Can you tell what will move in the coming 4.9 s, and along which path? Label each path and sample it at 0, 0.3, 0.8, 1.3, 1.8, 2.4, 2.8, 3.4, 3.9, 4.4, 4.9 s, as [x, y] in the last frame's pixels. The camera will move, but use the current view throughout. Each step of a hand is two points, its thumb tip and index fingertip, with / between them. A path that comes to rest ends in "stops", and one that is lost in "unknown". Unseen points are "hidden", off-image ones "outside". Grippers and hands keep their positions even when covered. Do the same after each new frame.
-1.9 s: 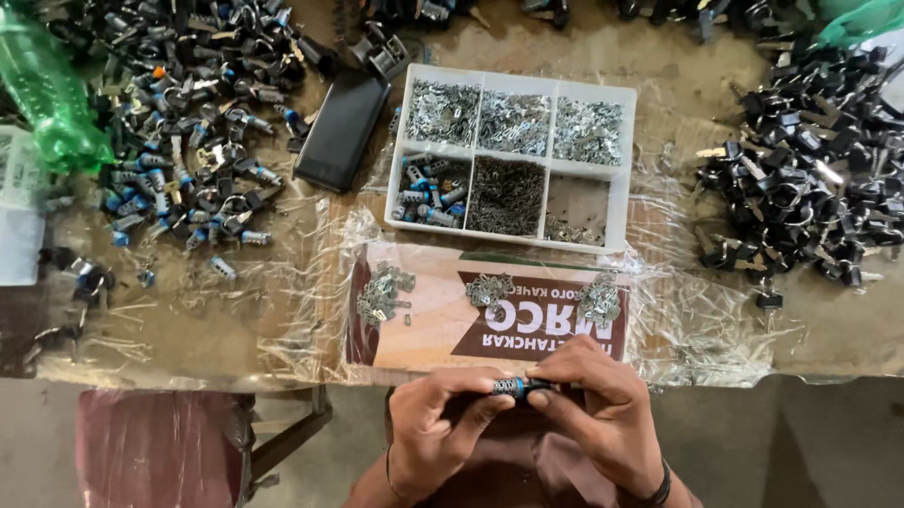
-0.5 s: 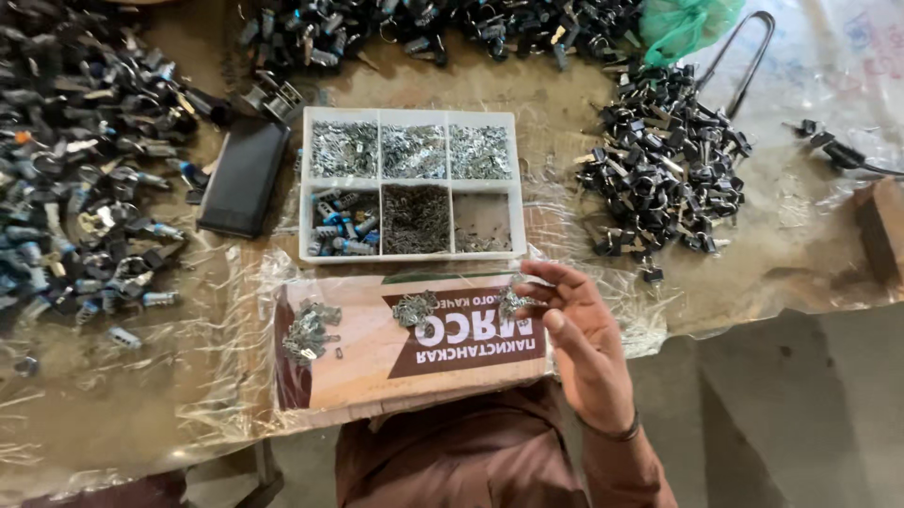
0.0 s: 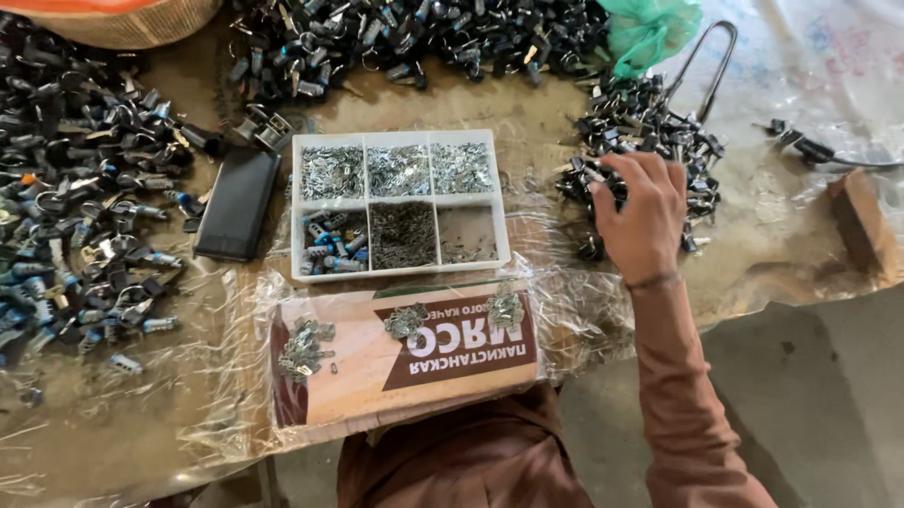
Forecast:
black-headed keys on a ring: hidden hidden [619, 170] [569, 279] [562, 263] stops
lock cylinder with blue band: hidden hidden hidden hidden hidden hidden [424, 280] [398, 250] [397, 253] stops
right hand: [598, 184]/[605, 161] [580, 170]/[576, 152] [626, 193]/[633, 179] [551, 272]/[553, 257] [545, 320]/[541, 292] [467, 326]/[467, 304] [460, 262]/[454, 248] [427, 237]/[424, 226] [427, 248]/[431, 227] [436, 234]/[431, 225] [428, 250]/[429, 249]

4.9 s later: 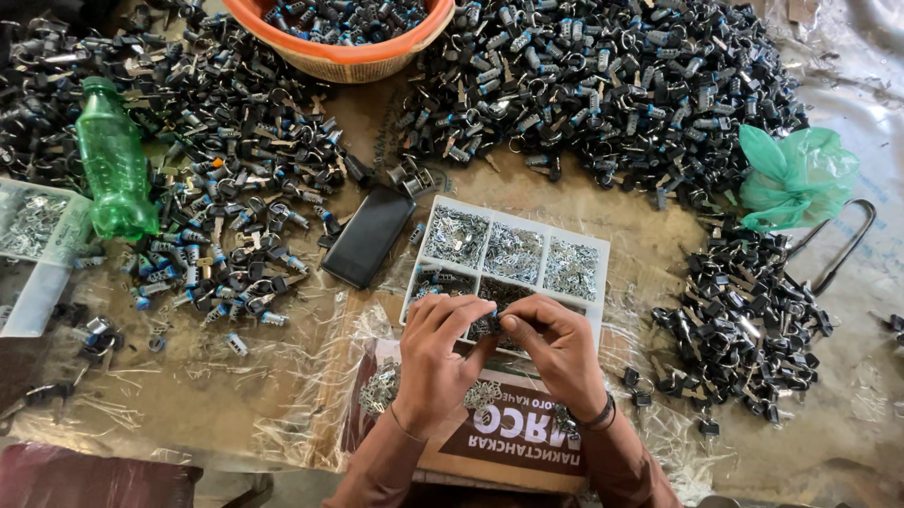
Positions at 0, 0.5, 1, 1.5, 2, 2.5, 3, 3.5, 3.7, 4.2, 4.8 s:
lock cylinder with blue band: [486, 326] [489, 330] [490, 333] [494, 333] [497, 337] [499, 340] [499, 333] stops
left hand: [493, 334]/[488, 304] [499, 342]/[495, 309] [503, 342]/[498, 312] [508, 346]/[499, 313] [509, 348]/[501, 320] [513, 353]/[504, 320] [509, 350]/[504, 313] stops
right hand: [506, 321]/[506, 320] [511, 321]/[508, 323] [510, 325]/[512, 323] [517, 326]/[514, 326] [513, 333]/[514, 327] [519, 330]/[517, 328] [523, 315]/[532, 300] [520, 303]/[526, 297] [508, 314]/[511, 300] [517, 308]/[520, 300] [515, 326]/[514, 320]

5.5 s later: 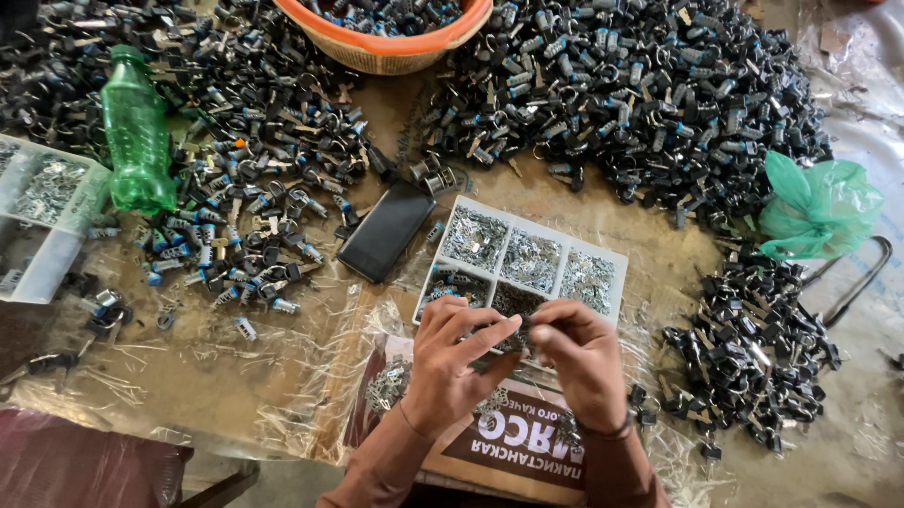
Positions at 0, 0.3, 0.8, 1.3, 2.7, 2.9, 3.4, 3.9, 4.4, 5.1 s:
right hand: [532, 329]/[537, 315] [518, 321]/[524, 309] [531, 325]/[532, 314] [533, 318]/[535, 307] [521, 323]/[526, 308] [526, 312]/[533, 305] [529, 336]/[529, 344] [525, 325]/[533, 306] [531, 314]/[537, 307] [518, 341]/[522, 331]

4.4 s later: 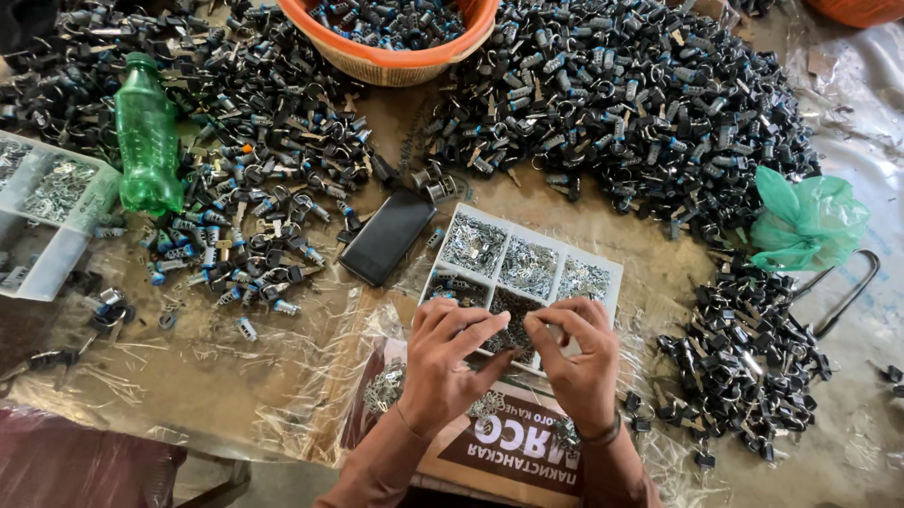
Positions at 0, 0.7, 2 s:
lock cylinder with blue band: [499, 339] [500, 344] [412, 470]
left hand: [511, 352]/[505, 315] [506, 350]/[513, 317] [425, 498]/[411, 454]
right hand: [529, 322]/[534, 315] [515, 348]/[519, 339] [526, 503]/[560, 471]

